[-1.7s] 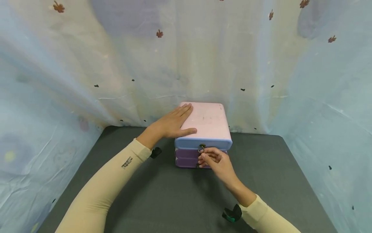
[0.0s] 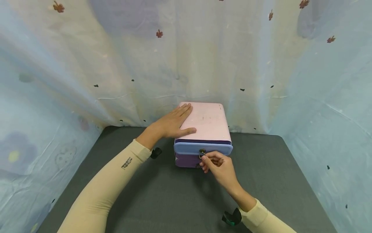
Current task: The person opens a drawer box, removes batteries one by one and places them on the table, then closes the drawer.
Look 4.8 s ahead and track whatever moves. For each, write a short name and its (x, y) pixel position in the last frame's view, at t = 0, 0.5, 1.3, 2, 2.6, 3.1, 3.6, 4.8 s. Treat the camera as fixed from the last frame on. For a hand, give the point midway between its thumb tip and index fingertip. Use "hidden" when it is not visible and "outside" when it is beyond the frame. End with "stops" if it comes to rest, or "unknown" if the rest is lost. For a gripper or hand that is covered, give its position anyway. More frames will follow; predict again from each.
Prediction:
blue plastic drawer with ring pull: (203, 147) (204, 149) (204, 151) (204, 154) (204, 156) (204, 158) (204, 160) (204, 163)
right hand: (201, 160) (200, 163) (201, 167) (201, 171) (200, 176) (201, 180) (201, 184) (202, 193)

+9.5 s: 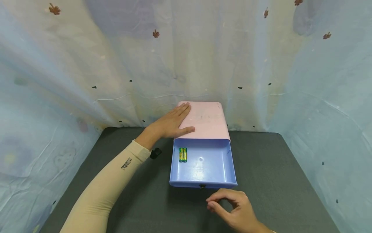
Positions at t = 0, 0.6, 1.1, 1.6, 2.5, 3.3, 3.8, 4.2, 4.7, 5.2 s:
right hand: (206, 205) (204, 189) (201, 170) (195, 164) (188, 159) (186, 158) (184, 157) stops

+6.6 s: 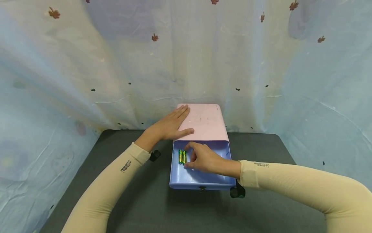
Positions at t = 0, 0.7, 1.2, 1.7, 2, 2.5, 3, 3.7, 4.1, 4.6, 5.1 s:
green and yellow battery: (184, 157) (187, 158) (191, 157) (197, 153) (203, 148) (216, 141) (230, 142) (238, 144) (240, 148) (240, 152) (239, 154)
right hand: (182, 160) (185, 161) (190, 160) (195, 155) (201, 151) (215, 145) (229, 144) (238, 147) (238, 151) (239, 154) (238, 156)

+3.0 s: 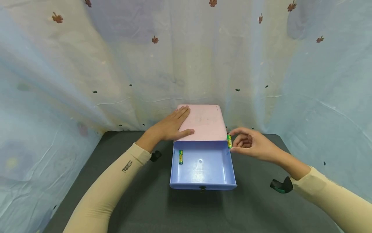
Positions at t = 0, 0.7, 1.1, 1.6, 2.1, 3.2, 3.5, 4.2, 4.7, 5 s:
green and yellow battery: (230, 142) (238, 144) (240, 148) (241, 152) (240, 154) (238, 160) stops
right hand: (229, 144) (237, 147) (238, 151) (239, 154) (238, 156) (237, 161) (237, 161) (236, 162) (237, 161) (238, 159)

